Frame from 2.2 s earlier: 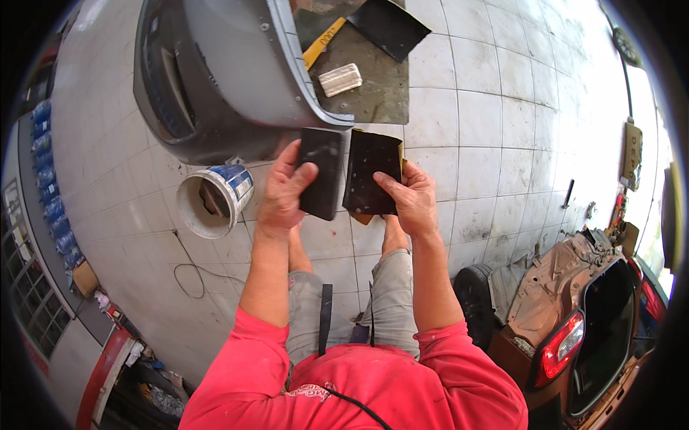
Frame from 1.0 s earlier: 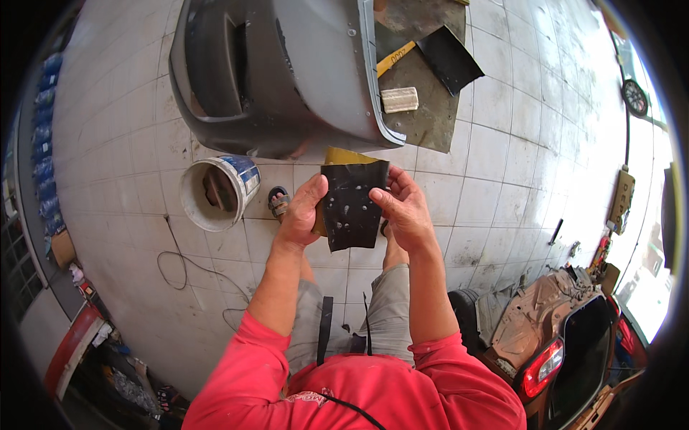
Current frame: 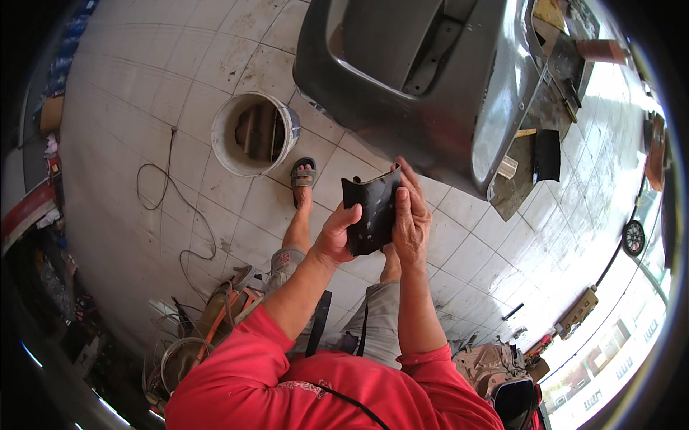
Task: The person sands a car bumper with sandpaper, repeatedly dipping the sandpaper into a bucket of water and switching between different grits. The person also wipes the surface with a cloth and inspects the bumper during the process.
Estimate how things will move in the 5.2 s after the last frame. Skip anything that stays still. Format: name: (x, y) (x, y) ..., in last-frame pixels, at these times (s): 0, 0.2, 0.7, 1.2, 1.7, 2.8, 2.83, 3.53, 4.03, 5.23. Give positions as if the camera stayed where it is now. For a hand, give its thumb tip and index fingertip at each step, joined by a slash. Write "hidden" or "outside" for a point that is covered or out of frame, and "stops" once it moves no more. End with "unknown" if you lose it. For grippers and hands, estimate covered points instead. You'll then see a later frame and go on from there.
black sanding block: hidden (295, 199) (342, 174) (404, 144) (471, 114) (477, 45) (473, 55) hidden hidden hidden
folded black sandpaper with yellow backing: (372, 212) (311, 196) (263, 162) (241, 146) (468, 98) (482, 32) (479, 44) (473, 80) (483, 62) (487, 21)
left hand: (356, 203)/(377, 187) (291, 192)/(308, 160) (269, 130)/(252, 131) (231, 135)/(248, 132) (464, 113)/(461, 70) (461, 74)/(483, 50) (463, 62)/(483, 37) (456, 100)/(480, 73) (467, 76)/(492, 57) (473, 34)/(488, 14)
right hand: (394, 191)/(395, 172) (365, 170)/(377, 137) (509, 98)/(541, 82) (469, 95)/(522, 80) (441, 76)/(480, 53) (422, 163)/(480, 132) (420, 162)/(478, 130) (430, 159)/(484, 130) (428, 162)/(481, 133) (425, 160)/(478, 129)

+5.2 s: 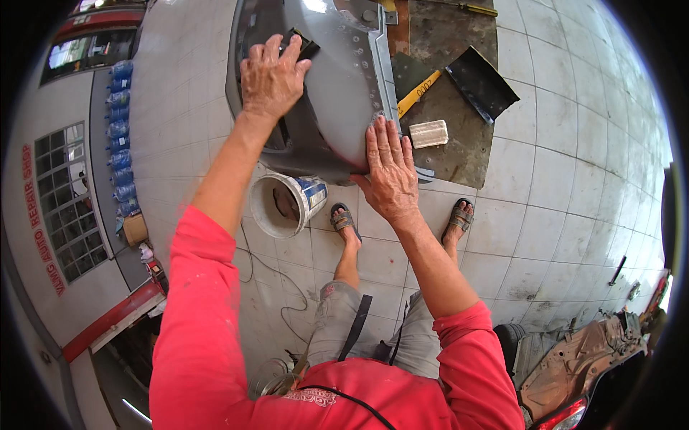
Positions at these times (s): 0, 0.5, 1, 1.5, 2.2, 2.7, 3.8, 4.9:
folded black sandpaper with yellow backing: (298, 46) (303, 66) (307, 118) (295, 111) (299, 113) (287, 76) (458, 47) (458, 47)
yellow-backed black sandpaper sheet: (481, 84) (481, 84) (481, 84) (481, 84) (481, 84) (481, 84) (495, 79) (484, 148)
left hand: (304, 64)/(296, 40) (320, 71)/(301, 51) (331, 128)/(306, 106) (318, 117)/(292, 100) (319, 118)/(296, 102) (305, 82)/(284, 68) (477, 48)/outside (459, 159)/(466, 110)
right hand: (356, 178)/(371, 127) (375, 180)/(389, 141) (388, 177)/(401, 139) (392, 179)/(406, 141) (393, 178)/(407, 141) (323, 114)/(329, 74) (487, 97)/(499, 84) (496, 168)/(492, 151)

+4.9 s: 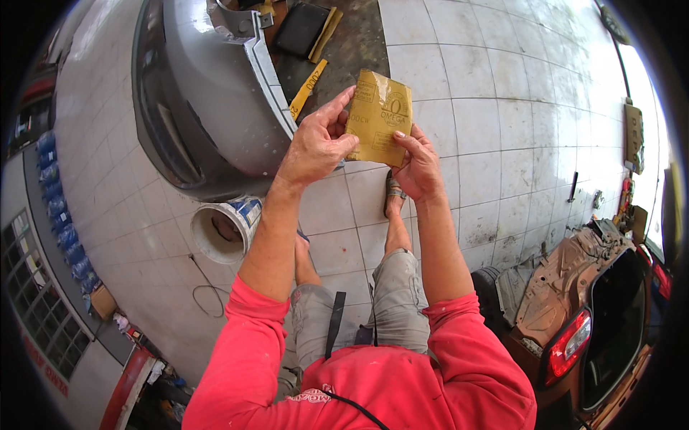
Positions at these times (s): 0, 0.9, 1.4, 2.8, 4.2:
yellow-backed black sandpaper sheet: (379, 118) (363, 171) (353, 144) (355, 217) (324, 119)
left hand: (356, 137)/(352, 89) (348, 149)/(343, 121) (329, 145)/(329, 142) (261, 53)/(256, 49) (290, 117)/(287, 82)
right hand: (399, 132)/(392, 118) (373, 173)/(368, 159) (375, 154)/(366, 136) (339, 174)/(355, 186) (348, 145)/(349, 161)

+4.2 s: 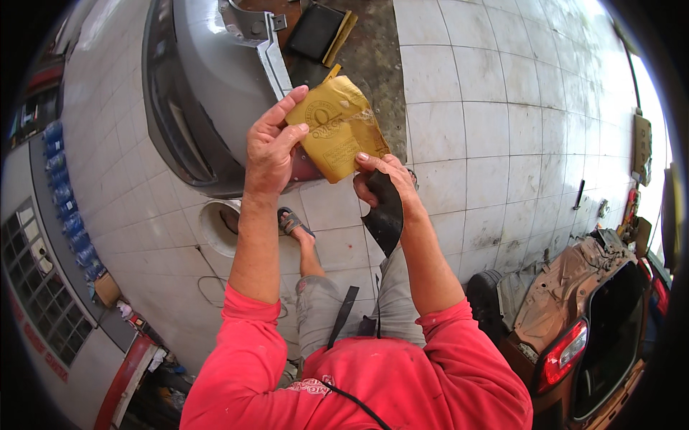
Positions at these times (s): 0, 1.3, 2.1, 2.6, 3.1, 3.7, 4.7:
yellow-backed black sandpaper sheet: (337, 127) (361, 134) (360, 145) (367, 130) (357, 145) stops
yellow-backed black sandpaper sheet: (382, 213) (364, 228) (353, 246) (343, 202) stops
left hand: (303, 123)/(301, 87) (312, 156)/(307, 129) (306, 148)/(328, 148) (341, 201)/(319, 156) (336, 189)/(303, 142) (332, 189)/(304, 138) (329, 174)/(310, 139)
right hand: (360, 152)/(360, 167) (380, 159)/(365, 159) (375, 171)/(362, 171) (375, 159)/(364, 155) (368, 173)/(358, 168) (366, 177)/(357, 172) (360, 180)/(356, 173)

